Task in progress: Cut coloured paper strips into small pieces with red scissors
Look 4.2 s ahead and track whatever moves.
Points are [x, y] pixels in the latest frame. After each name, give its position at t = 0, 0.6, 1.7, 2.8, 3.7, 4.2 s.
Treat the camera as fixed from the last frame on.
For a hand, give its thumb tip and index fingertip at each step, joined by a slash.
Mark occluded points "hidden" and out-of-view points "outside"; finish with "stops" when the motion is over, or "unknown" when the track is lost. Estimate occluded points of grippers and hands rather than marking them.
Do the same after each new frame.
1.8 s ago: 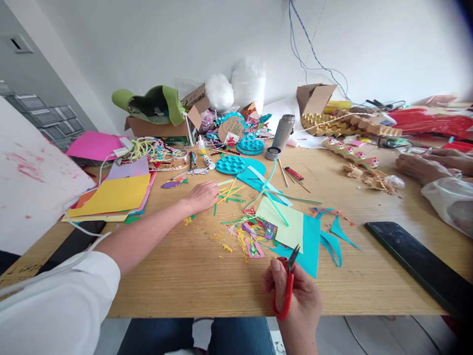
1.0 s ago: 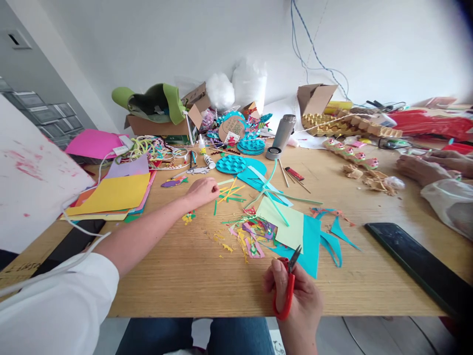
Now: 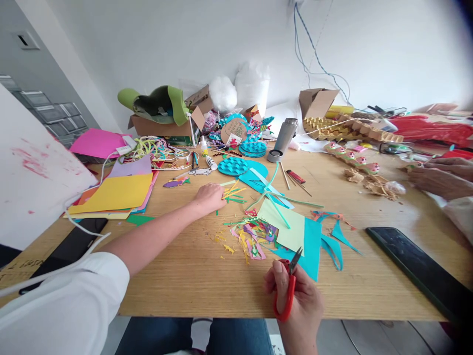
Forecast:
left hand: [223, 200]/[220, 200] [216, 193]/[221, 192] [218, 198]/[215, 199] [229, 192]/[231, 188] [198, 197]/[199, 196] [205, 195]/[204, 195]

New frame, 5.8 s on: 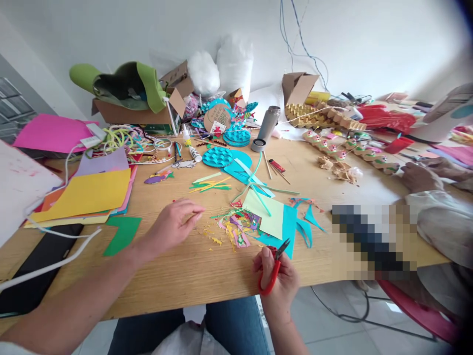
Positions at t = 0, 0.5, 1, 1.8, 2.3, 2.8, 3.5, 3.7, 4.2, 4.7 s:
red scissors: [273, 265] [259, 257] [267, 261] [263, 266] [249, 262] [270, 265] [304, 261] [275, 274] [258, 263] [276, 228]
pile of multicoloured paper offcuts: [236, 226] [236, 226] [236, 226] [236, 226] [240, 232] [244, 234] [244, 236] [246, 238] stops
left hand: [200, 213]/[206, 212] [185, 228]/[192, 226] [215, 251]/[223, 248] [231, 254]/[245, 250] [223, 246]/[236, 242] [220, 242]/[237, 233] [221, 231]/[228, 221] [227, 236]/[238, 228] [236, 258]/[247, 247] [235, 248]/[240, 251]
right hand: [263, 247]/[260, 262] [247, 240]/[253, 244] [256, 242]/[260, 248] [260, 257]/[261, 257] [251, 263]/[246, 263] [262, 249]/[264, 254] [278, 245]/[281, 245] [260, 258]/[263, 264] [249, 251]/[252, 257] [271, 223]/[275, 229]

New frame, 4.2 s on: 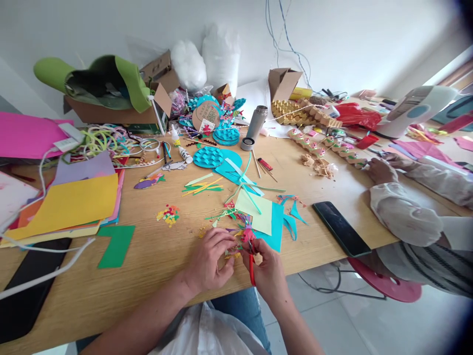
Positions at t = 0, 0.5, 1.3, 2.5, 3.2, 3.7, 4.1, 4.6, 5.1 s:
red scissors: [251, 260] [266, 226] [260, 215] [279, 204] [277, 207] [275, 210] [305, 205] [308, 216] [294, 221]
purple paper scrap: [245, 219] [245, 219] hidden [265, 217] [258, 218] [254, 219] [268, 205] [273, 215] [263, 220]
pile of multicoloured paper offcuts: [239, 238] [239, 237] [235, 233] [234, 239] [233, 250] [230, 245] [231, 241] [241, 233] [220, 234]
left hand: [232, 258]/[241, 248] [231, 249]/[235, 251] [232, 250]/[236, 252] [221, 255]/[234, 234] [249, 223]/[251, 222] [233, 221]/[239, 220] [237, 282]/[245, 237] [252, 243]/[257, 221] [227, 255]/[212, 224]
right hand: [243, 250]/[246, 256] [261, 221]/[265, 226] [252, 211]/[255, 215] [266, 208]/[278, 209] unknown

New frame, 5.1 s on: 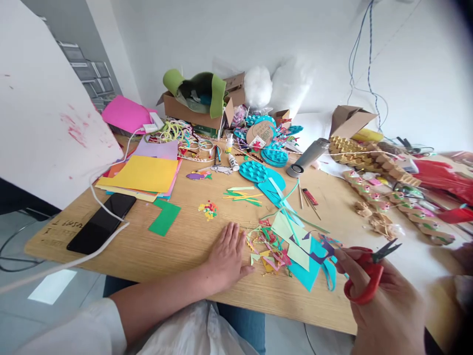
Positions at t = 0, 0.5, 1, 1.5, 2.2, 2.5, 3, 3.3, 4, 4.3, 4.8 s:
red scissors: [356, 267] [337, 266] [251, 245] [235, 201] [237, 205] [239, 204] [238, 205] [238, 207] [261, 202] [236, 210] [234, 211]
purple paper scrap: [313, 251] [299, 252] [231, 252] [211, 198] [217, 210] [222, 212] [219, 209] [217, 208] [213, 197] [217, 197] [214, 201]
left hand: [256, 269]/[246, 233] [250, 261]/[248, 237] [234, 242]/[233, 248] [213, 190]/[213, 192] [218, 201]/[219, 205] [220, 208]/[218, 211] [219, 206]/[218, 210] [214, 198]/[217, 208] [210, 196]/[210, 198] [213, 197]/[214, 199] [222, 207]/[222, 208]

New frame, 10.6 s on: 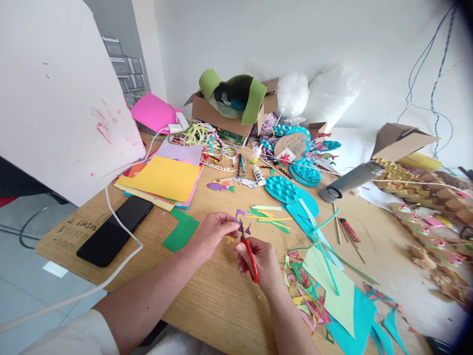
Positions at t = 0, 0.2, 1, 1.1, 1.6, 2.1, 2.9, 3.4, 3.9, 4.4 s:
purple paper scrap: [241, 220] [241, 220] [242, 219] [242, 219] [243, 220] [242, 221] [244, 224] [244, 226] stops

